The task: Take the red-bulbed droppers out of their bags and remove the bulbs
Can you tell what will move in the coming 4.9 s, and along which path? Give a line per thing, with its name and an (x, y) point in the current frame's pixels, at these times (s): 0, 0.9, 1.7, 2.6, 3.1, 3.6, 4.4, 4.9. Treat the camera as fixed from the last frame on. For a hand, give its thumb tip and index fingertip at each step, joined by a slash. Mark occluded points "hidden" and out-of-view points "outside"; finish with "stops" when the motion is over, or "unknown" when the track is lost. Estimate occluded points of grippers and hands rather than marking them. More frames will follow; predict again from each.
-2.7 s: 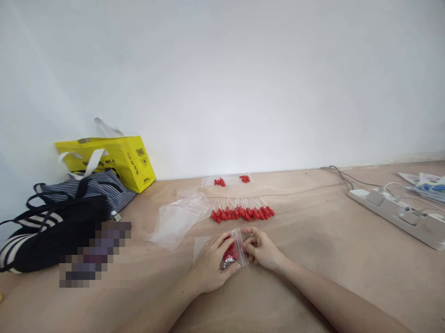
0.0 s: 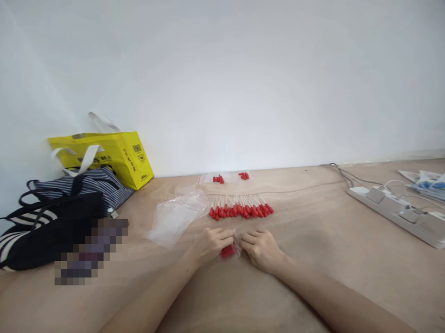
bunch of red-bulbed droppers: (227, 251) (229, 246) (234, 242) (242, 220) (223, 207) (224, 209) hidden hidden
left hand: (231, 241)/(231, 247) (220, 260)/(225, 232) (218, 252)/(223, 230) (233, 222)/(239, 227) (228, 196)/(229, 198) (234, 191)/(233, 190) (222, 256)/(224, 233) (223, 257)/(226, 229)
right hand: (242, 244)/(244, 252) (235, 241)/(230, 241) (233, 251)/(230, 246) (250, 228)/(243, 222) (252, 236)/(243, 227) (246, 243)/(244, 246) (237, 244)/(234, 243) (234, 250)/(234, 242)

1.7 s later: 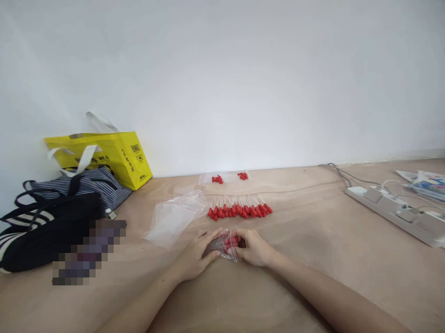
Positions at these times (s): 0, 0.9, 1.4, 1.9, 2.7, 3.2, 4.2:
bunch of red-bulbed droppers: (234, 242) (241, 220) (222, 208) (224, 209) hidden hidden hidden
small bunch of red-bulbed droppers: hidden hidden (225, 236) (225, 236) (225, 235) (229, 239) (261, 205)
left hand: (217, 252)/(223, 230) (233, 222)/(239, 227) (227, 196)/(229, 198) (233, 191)/(232, 190) (221, 257)/(223, 233) (222, 257)/(226, 229) (219, 257)/(224, 234)
right hand: (232, 252)/(229, 246) (250, 228)/(242, 222) (251, 236)/(243, 227) (246, 243)/(243, 246) (236, 244)/(233, 243) (233, 250)/(234, 242) (258, 203)/(252, 198)

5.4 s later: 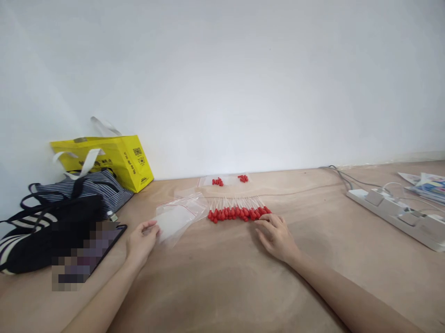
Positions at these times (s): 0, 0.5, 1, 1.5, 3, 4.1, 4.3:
clear zip bag: (175, 221) (174, 221) (167, 230) stops
red dropper bulb: hidden hidden hidden hidden (220, 246) (228, 242) (229, 243)
left hand: (158, 227)/(156, 224) (188, 222)/(187, 212) (219, 267)/(225, 241) (221, 255)/(225, 239) (229, 244)/(232, 237) (227, 243)/(232, 241) (224, 243)/(231, 244)
right hand: (261, 231)/(255, 225) (257, 235)/(250, 231) (248, 270)/(236, 241) (253, 238)/(249, 236) (244, 243)/(239, 234) (239, 240)/(234, 242) (240, 241)/(235, 244)

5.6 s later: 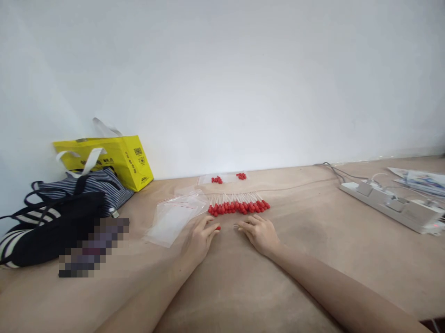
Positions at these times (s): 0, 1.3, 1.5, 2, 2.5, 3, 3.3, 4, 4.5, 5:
red dropper bulb: (218, 228) hidden hidden (202, 222) stops
red dropper bulb: hidden hidden hidden (224, 226) (231, 230) (232, 235) (231, 234) (224, 229) (200, 217) (208, 225)
clear dropper tube: hidden hidden hidden (235, 219) (237, 229) (238, 234) (237, 234) (240, 228) stops
left hand: (215, 229)/(220, 227) (225, 214)/(223, 208) (223, 208)/(223, 208) (219, 230)/(222, 228) (230, 234)/(234, 225) (228, 234)/(233, 236) (226, 234)/(234, 235) (221, 230)/(225, 230) (202, 220)/(199, 214) (208, 216)/(204, 215)
right hand: (243, 228)/(240, 226) (251, 219)/(249, 223) (249, 221)/(248, 226) (240, 232)/(235, 217) (240, 229)/(233, 229) (242, 233)/(237, 235) (241, 232)/(238, 237) (248, 228)/(241, 227) (246, 225)/(240, 228) (247, 224)/(241, 227)

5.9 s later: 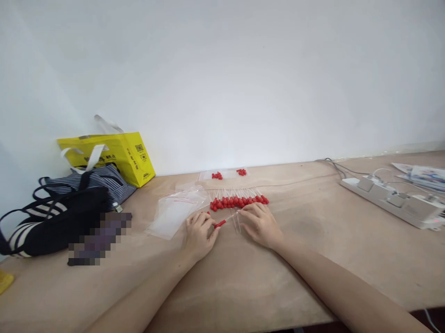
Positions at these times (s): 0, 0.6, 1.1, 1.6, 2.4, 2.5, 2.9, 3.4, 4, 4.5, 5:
red dropper bulb: (220, 224) (228, 226) (228, 229) (229, 230) (227, 232) (224, 229) (194, 213) (193, 218) stops
clear dropper tube: (232, 216) (234, 225) (234, 229) (236, 230) (235, 231) (236, 228) (242, 210) (240, 218) (220, 229) stops
left hand: (217, 228)/(217, 228) (229, 226)/(233, 223) (226, 229)/(232, 230) (224, 230)/(231, 231) (220, 231)/(228, 234) (219, 230)/(225, 232) (199, 214)/(198, 211) (203, 213)/(199, 215) (224, 211)/(224, 206) (230, 200)/(232, 200) (216, 224)/(221, 221)
right hand: (244, 223)/(238, 213) (235, 226)/(230, 224) (238, 227)/(233, 230) (239, 228)/(235, 232) (239, 230)/(236, 233) (243, 228)/(240, 230) (251, 217)/(241, 213) (244, 219)/(238, 218) (253, 218)/(250, 224) (250, 218)/(250, 226) (239, 226)/(232, 215)

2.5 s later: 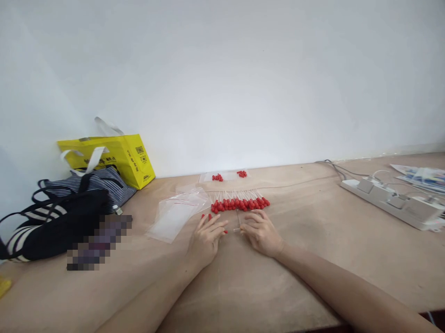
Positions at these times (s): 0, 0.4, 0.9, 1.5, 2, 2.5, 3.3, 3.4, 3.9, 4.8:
red dropper bulb: (225, 232) (195, 215) (194, 221) (195, 221) (197, 222) (197, 222) (197, 222) (197, 222) (197, 222) hidden
clear dropper tube: (238, 230) (243, 213) (241, 221) (221, 232) stops
red dropper bulb: hidden hidden hidden hidden hidden (223, 223) (230, 226) (229, 226) (231, 230) (196, 217)
clear dropper tube: hidden hidden hidden hidden hidden (234, 218) (236, 226) (235, 226) (237, 230) (242, 215)
left hand: (220, 233)/(227, 235) (199, 217)/(198, 213) (204, 215)/(200, 218) (225, 213)/(225, 208) (231, 203)/(232, 203) (218, 227)/(222, 224) (227, 227)/(233, 222) (227, 227)/(232, 223) (224, 229)/(233, 228) (200, 216)/(199, 213)
right hand: (244, 230)/(241, 233) (252, 220)/(242, 216) (245, 221)/(239, 221) (254, 220)/(251, 226) (252, 220)/(251, 229) (241, 229)/(234, 217) (241, 226)/(233, 224) (239, 226)/(232, 222) (242, 227)/(238, 231) (250, 221)/(241, 215)

